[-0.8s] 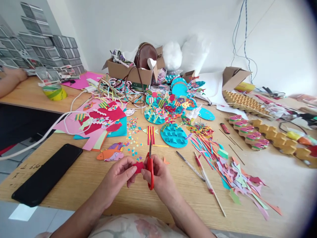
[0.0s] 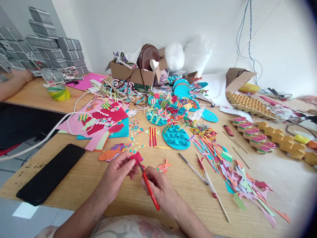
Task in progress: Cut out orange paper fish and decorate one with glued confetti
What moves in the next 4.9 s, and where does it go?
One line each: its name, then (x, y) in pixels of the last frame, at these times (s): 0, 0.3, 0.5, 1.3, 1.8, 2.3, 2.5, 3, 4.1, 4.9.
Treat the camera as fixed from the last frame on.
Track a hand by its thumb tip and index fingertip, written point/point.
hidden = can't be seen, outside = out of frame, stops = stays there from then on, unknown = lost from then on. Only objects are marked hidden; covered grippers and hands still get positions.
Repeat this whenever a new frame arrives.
red-handled scissors: (148, 186) (148, 185) (146, 185) (147, 189) (165, 184) (164, 183) (163, 171) (162, 172) (202, 175) (184, 172)
red paper piece: (136, 159) (137, 159) (135, 160) (119, 169) hidden hidden hidden hidden (120, 169) (120, 169)
small red paper strip: (143, 167) (143, 167) (143, 167) (143, 167) (143, 167) (144, 166) (149, 170) (152, 175) (192, 175) (178, 174)
left hand: (138, 160)/(138, 164) (139, 161)/(139, 165) (137, 162)/(137, 166) (117, 171)/(113, 176) (136, 168)/(142, 169) (139, 165)/(141, 169) (141, 168)/(144, 171) (132, 176)/(139, 173) (155, 186)/(162, 173) (164, 173)/(166, 177)
right hand: (141, 178)/(146, 186) (142, 178)/(148, 187) (140, 177)/(146, 187) (141, 182)/(147, 194) (157, 178)/(159, 187) (157, 178)/(160, 186) (153, 174)/(156, 172) (157, 175)/(159, 174) (189, 175)/(194, 176) (171, 172)/(178, 172)

